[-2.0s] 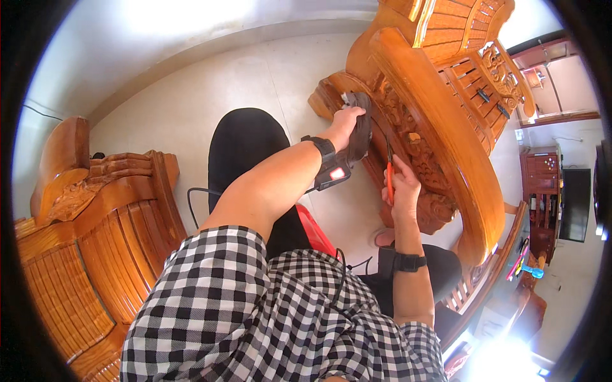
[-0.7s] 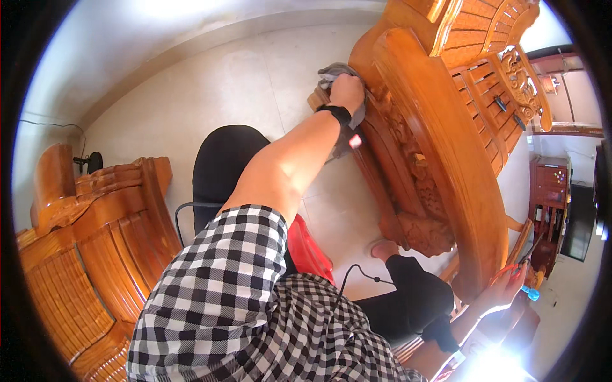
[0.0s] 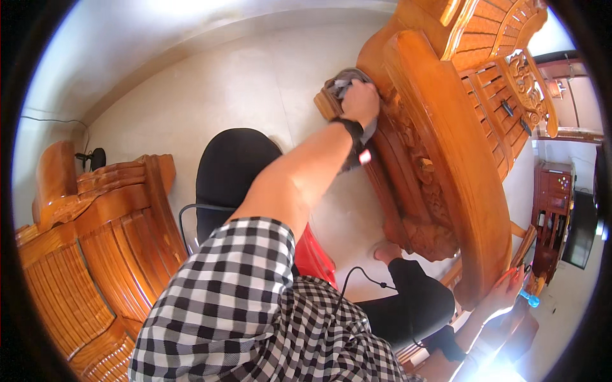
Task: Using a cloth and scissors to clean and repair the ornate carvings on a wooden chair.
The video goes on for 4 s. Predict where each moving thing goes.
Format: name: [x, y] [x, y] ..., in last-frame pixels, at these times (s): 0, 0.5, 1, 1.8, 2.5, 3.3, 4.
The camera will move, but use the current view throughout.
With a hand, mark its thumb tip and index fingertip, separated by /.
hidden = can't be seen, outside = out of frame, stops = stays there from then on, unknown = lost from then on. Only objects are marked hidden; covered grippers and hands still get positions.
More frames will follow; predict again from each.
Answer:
grey cleaning cloth: [348, 82] [362, 90] [349, 61] [395, 146] [332, 101] [357, 85] [334, 61]
orange-handled scissors: [516, 271] [515, 264] [516, 262] [517, 261] [515, 272] [503, 291] [480, 311]
left hand: [371, 92]/[365, 94] [387, 108]/[378, 106] [396, 69]/[389, 67] [398, 172]/[394, 167] [357, 130]/[351, 126] [349, 49]/[351, 52] outside
right hand: [513, 278]/[524, 269] [514, 271]/[523, 263] [515, 268]/[525, 261] [515, 266]/[525, 258] [513, 281]/[525, 271] [497, 276]/[509, 282] [488, 293]/[490, 303]

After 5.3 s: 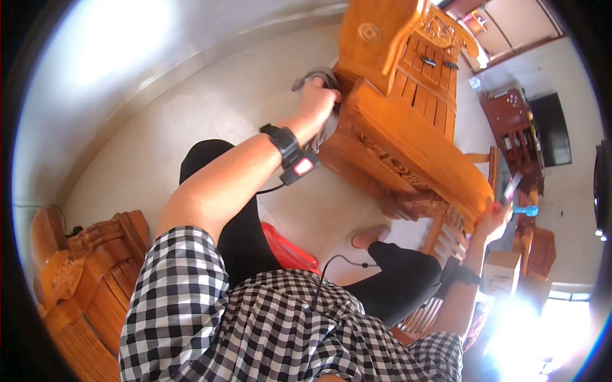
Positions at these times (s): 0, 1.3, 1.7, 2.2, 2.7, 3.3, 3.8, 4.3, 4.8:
grey cleaning cloth: [323, 94] [375, 172] [372, 220] [385, 243] [399, 243] [419, 205] [428, 207] [418, 189] [424, 214]
orange-handled scissors: [501, 201] [430, 138] [422, 125] stops
left hand: [335, 96]/[331, 93] [400, 183]/[401, 185] [385, 228]/[393, 231] [350, 256]/[361, 242] [372, 249]/[368, 237] [422, 211]/[422, 202] [440, 214]/[451, 210] [450, 204]/[466, 216] [454, 196]/[479, 196]
right hand: [491, 199]/[502, 198] [443, 148]/[448, 127] [392, 224]/[388, 208] [432, 254]/[434, 246] [442, 246]/[438, 243] [443, 193]/[447, 192] [449, 193]/[451, 189] [452, 194]/[450, 191] [435, 206]/[429, 204]

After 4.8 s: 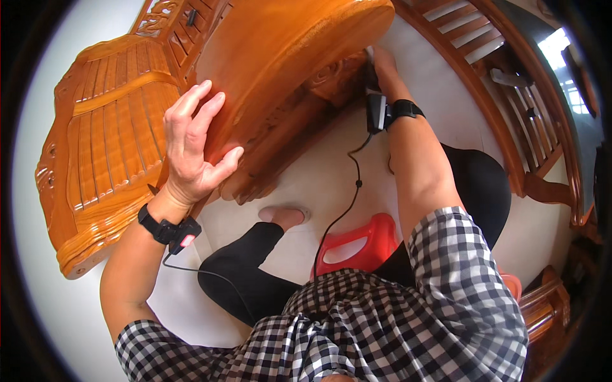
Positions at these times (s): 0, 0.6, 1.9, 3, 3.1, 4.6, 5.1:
grey cleaning cloth: [370, 65] [360, 93] [369, 105] [394, 86] [411, 86] [261, 217] [238, 236]
left hand: [229, 149]/[218, 102] [230, 151]/[218, 103] [223, 158]/[212, 108] [242, 140]/[232, 91] [260, 129]/[254, 77] [259, 245]/[243, 217] [265, 256]/[254, 224]
right hand: [361, 47]/[361, 50] [372, 89]/[378, 83] [365, 60]/[362, 59] [388, 83]/[401, 72] [404, 82]/[419, 71] [261, 206]/[246, 188] [205, 234]/[209, 232]

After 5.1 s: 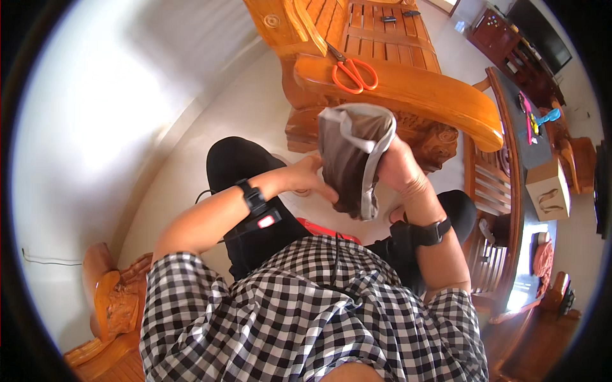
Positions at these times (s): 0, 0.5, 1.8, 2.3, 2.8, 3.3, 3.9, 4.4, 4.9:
grey cleaning cloth: [352, 158] [313, 179] [356, 151] [340, 152] [336, 157] [345, 164] [361, 167] [345, 164] [345, 162]
orange-handled scissors: [346, 69] [347, 67] [384, 182] [367, 166] [375, 167] [378, 166] [396, 170] [358, 164] [349, 163]
left hand: [332, 195]/[338, 165] [333, 167]/[331, 169] [346, 155]/[345, 139] [330, 161]/[323, 143] [329, 166]/[322, 158] [332, 173]/[329, 163] [348, 171]/[342, 167] [335, 174]/[331, 177] [330, 185]/[326, 183]
right hand: [375, 127]/[351, 127] [359, 72]/[356, 64] [386, 185]/[384, 186] [371, 170]/[371, 165] [374, 174]/[378, 165] [378, 174]/[380, 166] [390, 175]/[394, 168] [358, 169]/[365, 158] [349, 174]/[356, 161]

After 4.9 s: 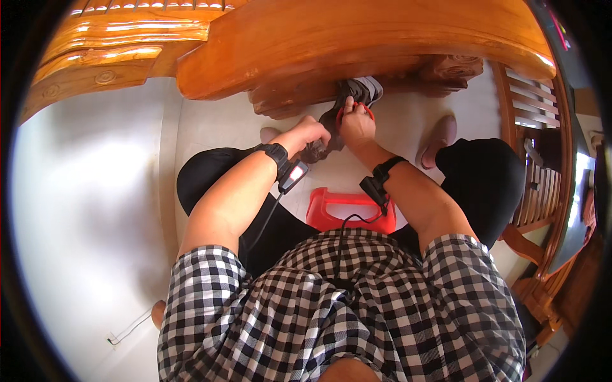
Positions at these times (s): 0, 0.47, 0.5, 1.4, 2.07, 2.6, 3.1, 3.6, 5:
grey cleaning cloth: [338, 110] [337, 109] [336, 108] [327, 108] [315, 109] [307, 129] [315, 113] [335, 111] [352, 103]
orange-handled scissors: [348, 103] [355, 106] [357, 105] [336, 108] [324, 107] [322, 123] [325, 109] [355, 102] [385, 110]
left hand: [329, 143]/[324, 141] [326, 141]/[319, 136] [325, 141]/[317, 136] [322, 157]/[320, 153] [319, 154]/[316, 151] [322, 175]/[322, 172] [326, 152]/[326, 155] [338, 149]/[334, 147] [346, 122]/[338, 123]
right hand: [350, 120]/[354, 101] [349, 127]/[350, 108] [353, 126]/[354, 105] [342, 121]/[341, 103] [331, 121]/[330, 102] [331, 139]/[327, 124] [330, 120]/[329, 103] [361, 112]/[357, 98] [386, 118]/[392, 108]

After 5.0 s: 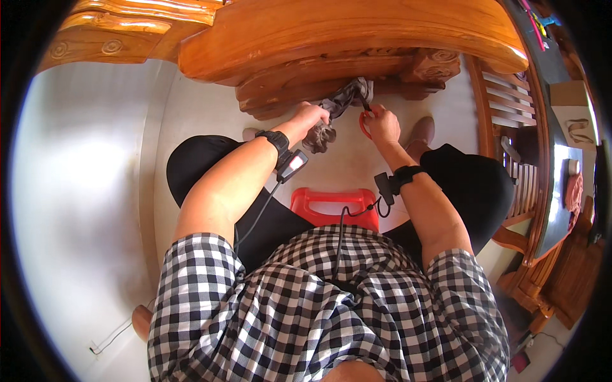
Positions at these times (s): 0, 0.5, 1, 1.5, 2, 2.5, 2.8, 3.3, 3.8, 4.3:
grey cleaning cloth: [336, 103] [335, 106] [336, 104] [341, 108] [341, 108] [345, 113] [337, 112] [327, 107] [336, 106] [348, 104]
orange-handled scissors: [367, 111] [350, 106] [366, 110] [374, 98] [371, 107] [371, 103] [373, 106] [372, 102] [371, 98] [382, 101]
left hand: [330, 122]/[321, 122] [328, 123]/[323, 125] [333, 120]/[329, 122] [330, 129]/[324, 127] [334, 129]/[328, 129] [334, 143]/[329, 139] [309, 144]/[308, 139] [311, 131]/[304, 125] [328, 131]/[322, 133] [338, 129]/[331, 131]
right hand: [368, 118]/[373, 109] [356, 111]/[360, 105] [368, 118]/[374, 106] [375, 106]/[378, 101] [373, 114]/[375, 108] [375, 108]/[378, 102] [375, 110]/[376, 105] [374, 107]/[377, 101] [376, 105]/[377, 98] [388, 108]/[391, 104]

